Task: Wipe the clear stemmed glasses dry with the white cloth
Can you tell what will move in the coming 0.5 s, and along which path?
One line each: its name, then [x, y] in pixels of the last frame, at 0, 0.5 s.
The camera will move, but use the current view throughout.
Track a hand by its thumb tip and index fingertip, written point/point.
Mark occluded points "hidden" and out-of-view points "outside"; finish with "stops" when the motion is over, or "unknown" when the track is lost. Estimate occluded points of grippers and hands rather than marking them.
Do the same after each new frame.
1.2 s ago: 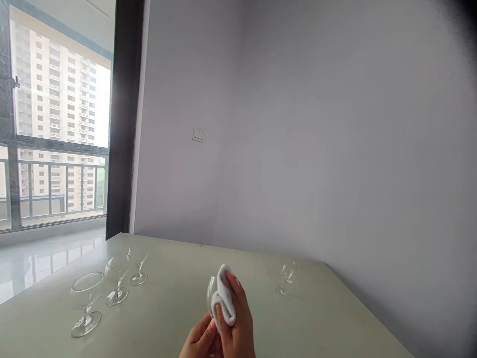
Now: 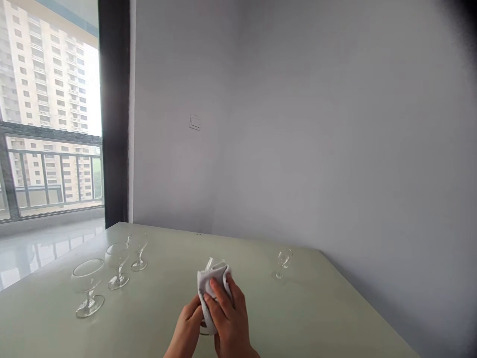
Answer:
white cloth: [213, 293] [214, 318]
left hand: [209, 309]/[214, 311] [209, 300]/[212, 295]
right hand: [214, 317]/[205, 298] [213, 310]/[211, 309]

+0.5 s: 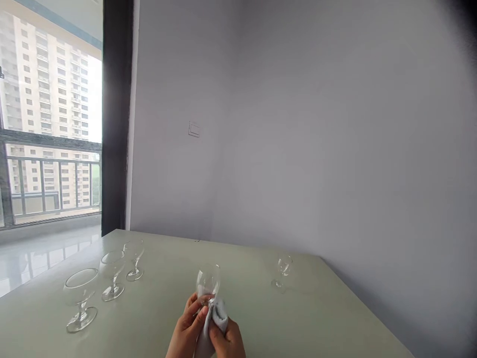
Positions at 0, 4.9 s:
white cloth: [212, 326] [201, 334]
clear stemmed glass: [208, 294] [299, 276]
clear stemmed glass: [81, 298] [71, 313]
left hand: [207, 307]/[210, 301] [92, 304]/[92, 308]
right hand: [211, 317]/[209, 317] [197, 356]/outside

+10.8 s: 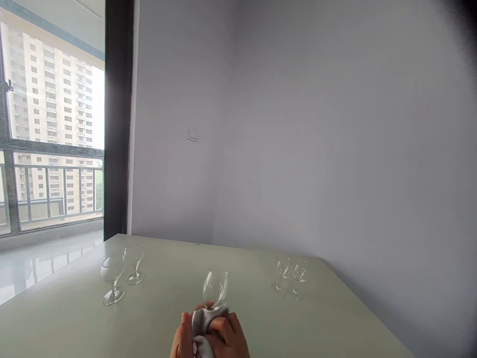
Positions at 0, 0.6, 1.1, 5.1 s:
white cloth: [206, 327] [217, 335] [219, 327] hidden
clear stemmed glass: hidden [213, 306] [189, 294] [316, 283]
clear stemmed glass: [113, 279] [113, 279] [113, 279] [186, 297]
right hand: [204, 333]/[207, 334] [212, 332]/[205, 342] [218, 345]/[215, 334] unknown

